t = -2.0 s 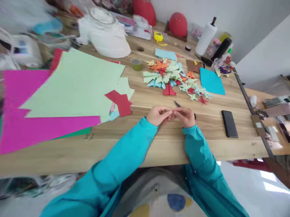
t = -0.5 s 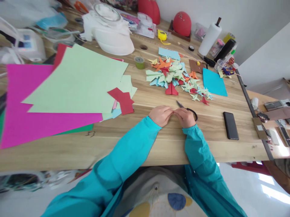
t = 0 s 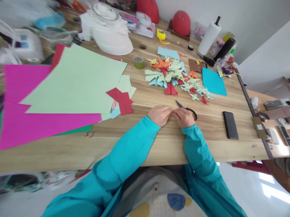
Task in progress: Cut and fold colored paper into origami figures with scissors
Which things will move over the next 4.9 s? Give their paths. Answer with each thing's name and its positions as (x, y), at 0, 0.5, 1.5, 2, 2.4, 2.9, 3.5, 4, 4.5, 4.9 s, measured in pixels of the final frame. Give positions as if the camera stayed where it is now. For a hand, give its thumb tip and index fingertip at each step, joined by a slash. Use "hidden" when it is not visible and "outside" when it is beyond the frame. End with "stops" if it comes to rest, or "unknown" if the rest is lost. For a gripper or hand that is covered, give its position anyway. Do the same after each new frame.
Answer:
small red origami figure: hidden hidden hidden (164, 111) (164, 107) (170, 106) (168, 109) (169, 113) (173, 116) (173, 115)
left hand: (171, 113)/(172, 113) (170, 114)/(171, 114) (171, 112)/(172, 114) (167, 101)/(167, 103) (161, 97)/(160, 99) (170, 107)/(169, 105) (171, 114)/(169, 109) (173, 116)/(170, 115) (174, 119)/(170, 116) (172, 111)/(169, 112)
right hand: (173, 113)/(171, 112) (174, 114)/(171, 114) (177, 112)/(174, 113) (167, 115)/(168, 116) (168, 114)/(172, 111) (171, 111)/(174, 109) (172, 112)/(172, 112) (168, 114)/(171, 113) (174, 112)/(172, 117) (177, 109)/(174, 114)

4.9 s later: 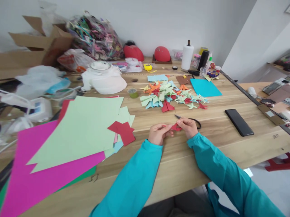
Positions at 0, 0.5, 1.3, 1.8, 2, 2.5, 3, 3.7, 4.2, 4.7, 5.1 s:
small red origami figure: (175, 128) (174, 128) (172, 125) (169, 123) (168, 122) (169, 122) (169, 123) (169, 123) (167, 123) (164, 122) (168, 124)
left hand: (172, 125)/(171, 127) (176, 128)/(173, 126) (173, 127)/(171, 124) (172, 125)/(170, 120) (171, 124)/(169, 120) (171, 124)/(168, 120) (173, 125)/(170, 121) (172, 125)/(169, 121) (173, 125)/(169, 121) (170, 123)/(166, 121) (174, 125)/(169, 122)
right hand: (176, 121)/(176, 127) (176, 121)/(175, 125) (171, 129)/(174, 130) (175, 124)/(174, 117) (176, 123)/(174, 117) (177, 121)/(178, 118) (176, 120)/(178, 120) (175, 122)/(179, 121) (173, 125)/(176, 126) (174, 128)/(175, 130) (177, 120)/(178, 126)

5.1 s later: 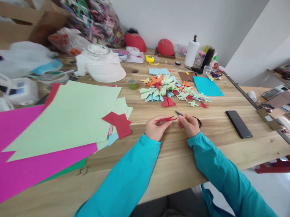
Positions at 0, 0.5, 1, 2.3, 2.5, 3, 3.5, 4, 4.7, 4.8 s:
small red origami figure: (169, 119) (169, 120) (169, 120) (169, 120) (170, 120) (172, 124) stops
left hand: (175, 121)/(170, 118) (174, 122)/(171, 119) (175, 121)/(171, 118) (176, 122)/(172, 118) (176, 122)/(172, 117) (175, 125)/(172, 122) (173, 126)/(175, 125) (172, 127)/(175, 125) (174, 125)/(173, 123) (175, 124)/(173, 122)
right hand: (179, 116)/(179, 122) (175, 121)/(176, 125) (175, 122)/(175, 127) (175, 122)/(177, 124) (175, 122)/(178, 124) (178, 119)/(180, 124) (177, 120)/(180, 123) (176, 121)/(180, 120) (179, 118)/(178, 118) (177, 121)/(179, 119)

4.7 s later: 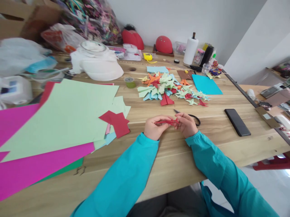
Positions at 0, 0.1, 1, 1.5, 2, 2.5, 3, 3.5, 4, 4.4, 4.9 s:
left hand: (172, 123)/(171, 121) (173, 123)/(171, 120) (173, 120)/(168, 116) (173, 120)/(169, 117) (174, 122)/(169, 117) (172, 121)/(168, 117) (173, 121)/(169, 117) (175, 124)/(171, 119) (171, 121)/(170, 120) (170, 123)/(171, 113) (170, 118)/(169, 116)
right hand: (177, 117)/(177, 116) (175, 120)/(177, 118) (179, 115)/(179, 113) (172, 121)/(172, 117) (172, 121)/(174, 120) (171, 123)/(174, 113) (180, 114)/(178, 111) (179, 113)/(179, 112) (172, 120)/(173, 120) (174, 119)/(176, 117) (170, 124)/(177, 118)

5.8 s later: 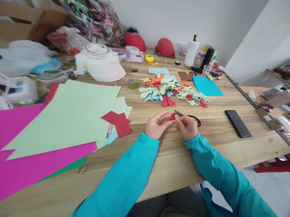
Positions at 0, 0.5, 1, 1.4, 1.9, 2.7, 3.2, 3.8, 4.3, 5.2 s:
small red origami figure: (173, 117) (171, 121) (170, 121) (169, 121) (169, 121) (169, 121) (169, 120) (160, 111) stops
black-handled scissors: (188, 117) (188, 117) (188, 117) (188, 117) (188, 117) (188, 117) (188, 117) (184, 119) (181, 119) (172, 131)
left hand: (174, 122)/(170, 113) (171, 123)/(172, 116) (175, 126)/(174, 120) (175, 126)/(173, 121) (175, 127)/(174, 122) (171, 124)/(172, 118) (170, 123)/(170, 116) (161, 114)/(160, 107) (160, 112)/(158, 107) (157, 114)/(159, 107)
right hand: (176, 119)/(176, 122) (170, 126)/(170, 122) (171, 124)/(169, 121) (172, 124)/(168, 122) (173, 123)/(169, 122) (173, 125)/(169, 124) (177, 123)/(172, 120) (188, 123)/(185, 119) (176, 123)/(179, 115) (169, 126)/(163, 130)

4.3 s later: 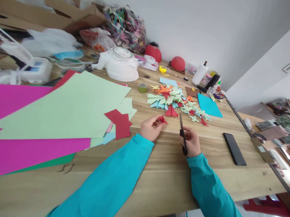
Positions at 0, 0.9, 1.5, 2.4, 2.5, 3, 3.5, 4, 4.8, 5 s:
black-handled scissors: (183, 134) (174, 145) stops
right hand: (177, 136)/(180, 129) (173, 139)/(163, 141) (173, 140)/(164, 143) (171, 142)/(164, 145) (170, 142)/(164, 145) (171, 141)/(166, 150) (171, 141)/(167, 151) (171, 141)/(168, 150) (170, 140)/(168, 151) (170, 140)/(169, 152)

